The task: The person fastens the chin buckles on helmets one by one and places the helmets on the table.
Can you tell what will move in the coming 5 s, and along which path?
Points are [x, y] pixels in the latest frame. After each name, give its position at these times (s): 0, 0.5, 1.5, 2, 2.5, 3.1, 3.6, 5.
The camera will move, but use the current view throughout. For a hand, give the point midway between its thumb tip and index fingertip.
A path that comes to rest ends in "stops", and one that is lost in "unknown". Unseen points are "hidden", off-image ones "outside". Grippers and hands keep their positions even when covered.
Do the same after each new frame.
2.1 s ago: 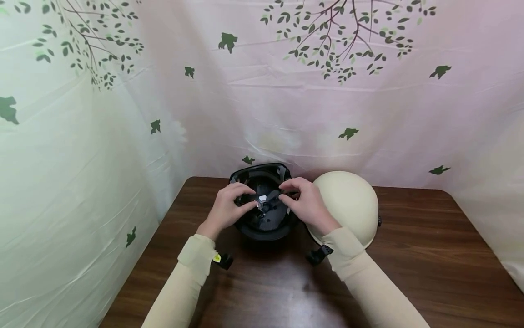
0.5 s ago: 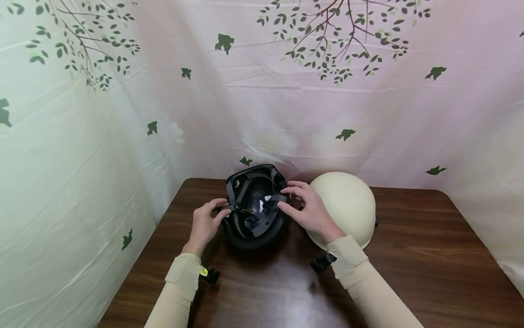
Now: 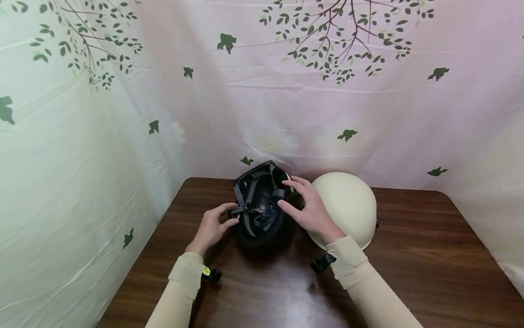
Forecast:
left hand: [241, 214] [247, 218] [250, 222] [252, 206] [271, 184] [266, 187] [255, 184] [230, 189]
right hand: [286, 193] [282, 193] [278, 197] [280, 197] [280, 197] [276, 198] [272, 199] [280, 196]

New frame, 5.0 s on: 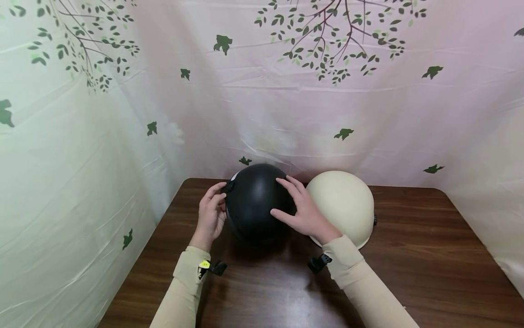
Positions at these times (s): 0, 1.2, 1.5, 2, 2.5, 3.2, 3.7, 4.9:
black helmet: [259, 203] [259, 207] [260, 216] [261, 215] [263, 215] [262, 208] stops
left hand: [228, 188] [229, 196] [245, 203] [262, 210] [266, 211] [265, 203] [269, 201] [319, 219]
right hand: [278, 196] [281, 200] [278, 209] [279, 209] [318, 189] [338, 193] [340, 194] [342, 196]

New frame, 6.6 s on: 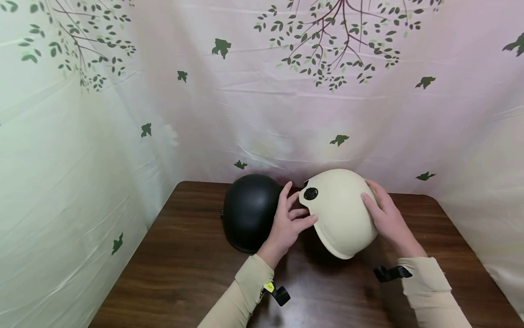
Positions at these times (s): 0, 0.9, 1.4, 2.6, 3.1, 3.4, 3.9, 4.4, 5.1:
cream helmet: [341, 212] [342, 213] [342, 212] [347, 211] [349, 210] [353, 209] [344, 209] [345, 212] [339, 213]
left hand: [308, 198] [310, 189] [305, 193] [319, 194] [305, 207] [302, 211] [296, 213] [297, 217] [297, 220]
right hand: [371, 187] [378, 193] [371, 185] [347, 185] [365, 184] [375, 184] [385, 197] [386, 205] [381, 210]

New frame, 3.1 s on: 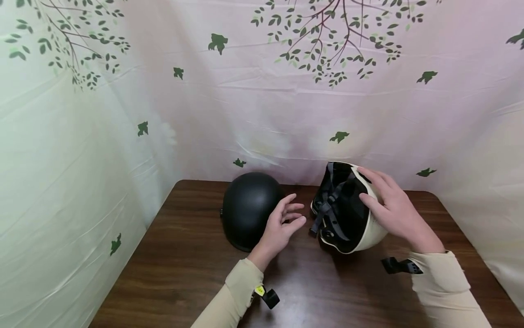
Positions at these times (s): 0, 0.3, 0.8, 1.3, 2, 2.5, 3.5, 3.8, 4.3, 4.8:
cream helmet: [350, 208] [353, 207] [344, 207] [345, 210] [339, 211] [336, 210] stops
left hand: [305, 206] [302, 210] [296, 212] [297, 216] [297, 219] [297, 220] [299, 223] [299, 223] [299, 222] [295, 211]
right hand: [366, 182] [376, 182] [386, 195] [387, 203] [382, 208] [379, 212] [330, 189] [321, 191] [312, 194] [319, 188]

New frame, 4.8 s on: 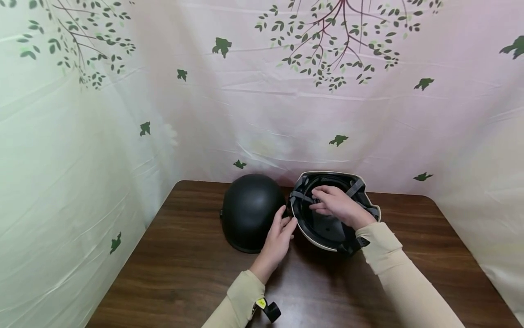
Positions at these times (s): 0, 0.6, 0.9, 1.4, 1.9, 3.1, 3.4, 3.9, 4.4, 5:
left hand: [295, 212] [294, 204] [294, 199] [294, 196] [296, 196] [297, 191] [297, 187] [294, 185] [300, 187] [299, 186]
right hand: [318, 190] [324, 186] [328, 187] [330, 194] [327, 198] [330, 196] [330, 194] [328, 200] [332, 197] [332, 198]

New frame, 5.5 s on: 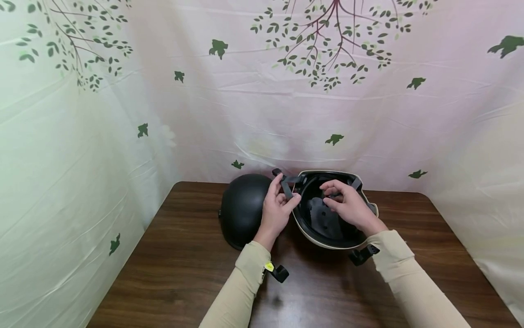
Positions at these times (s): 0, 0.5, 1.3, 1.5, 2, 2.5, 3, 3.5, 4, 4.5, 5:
right hand: [328, 195] [328, 194] [332, 191] [333, 194] [333, 198] [328, 194] [327, 193] [325, 191] [327, 191] [329, 189] [331, 184]

